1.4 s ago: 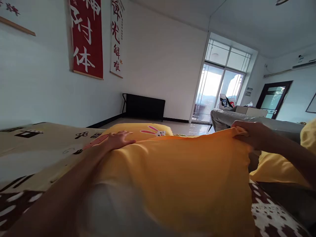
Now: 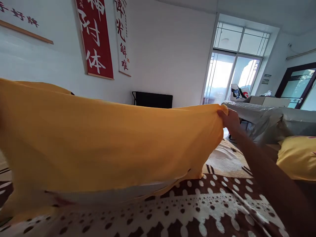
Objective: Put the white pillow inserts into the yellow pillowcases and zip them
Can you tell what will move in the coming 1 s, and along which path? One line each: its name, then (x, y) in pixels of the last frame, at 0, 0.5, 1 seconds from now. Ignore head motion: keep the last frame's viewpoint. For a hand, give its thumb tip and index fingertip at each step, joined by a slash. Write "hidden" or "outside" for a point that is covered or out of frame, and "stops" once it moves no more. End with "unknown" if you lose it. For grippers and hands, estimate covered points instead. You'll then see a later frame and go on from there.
yellow pillowcase: (111, 148) (110, 158) (136, 153)
white pillow insert: (114, 196) (129, 211) (141, 202)
right hand: (220, 110)/(221, 113) (211, 110)/(213, 115) (205, 87)/(202, 90)

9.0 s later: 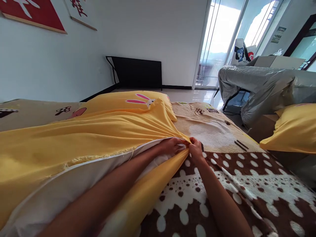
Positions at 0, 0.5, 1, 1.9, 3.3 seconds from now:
left hand: (182, 149)/(186, 150) (179, 149)/(188, 144) (182, 146)/(186, 143) (183, 146)/(185, 149) (179, 148)/(181, 148)

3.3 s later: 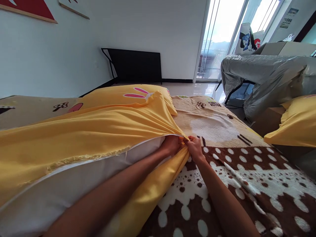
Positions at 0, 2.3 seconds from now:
yellow pillowcase: (99, 140) (38, 150)
left hand: (180, 144)/(182, 143) (65, 81)/(63, 89)
right hand: (184, 140)/(183, 141) (200, 129)/(196, 129)

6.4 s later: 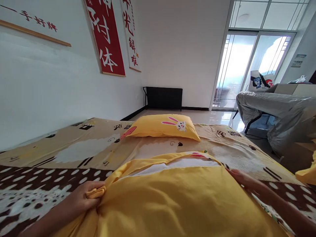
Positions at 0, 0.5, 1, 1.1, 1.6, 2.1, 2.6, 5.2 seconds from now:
yellow pillowcase: (168, 197) (181, 190) (182, 174) (192, 176) (174, 166) (173, 179) (177, 186) (178, 185)
white pillow insert: (170, 165) (181, 167) (192, 157) (196, 155) (168, 163) (164, 161) (168, 164) (167, 164)
left hand: (106, 190)/(108, 198) (149, 195)/(155, 199) (180, 177)/(172, 177) (193, 175)/(184, 176) (199, 180)/(207, 171) (208, 165)/(205, 165) (211, 163)/(208, 165) (206, 149)/(209, 150)
right hand: (222, 168)/(226, 175) (210, 172)/(207, 172) (214, 174)/(209, 177) (215, 174)/(210, 177) (204, 157)/(199, 147) (213, 149)/(208, 148) (213, 148)/(210, 147) (211, 149)/(207, 147)

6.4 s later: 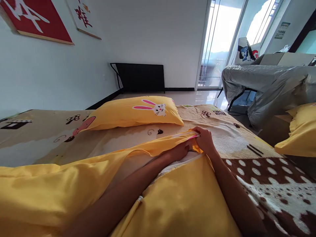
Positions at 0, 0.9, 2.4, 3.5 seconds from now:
white pillow insert: (136, 166) (140, 164) (138, 165) (142, 165)
left hand: (189, 144)/(196, 138) (188, 153)/(193, 146) (189, 153)/(194, 151) (185, 142)/(183, 137)
right hand: (197, 137)/(190, 133) (193, 135)/(191, 133) (192, 136)/(190, 133) (188, 135)/(184, 134)

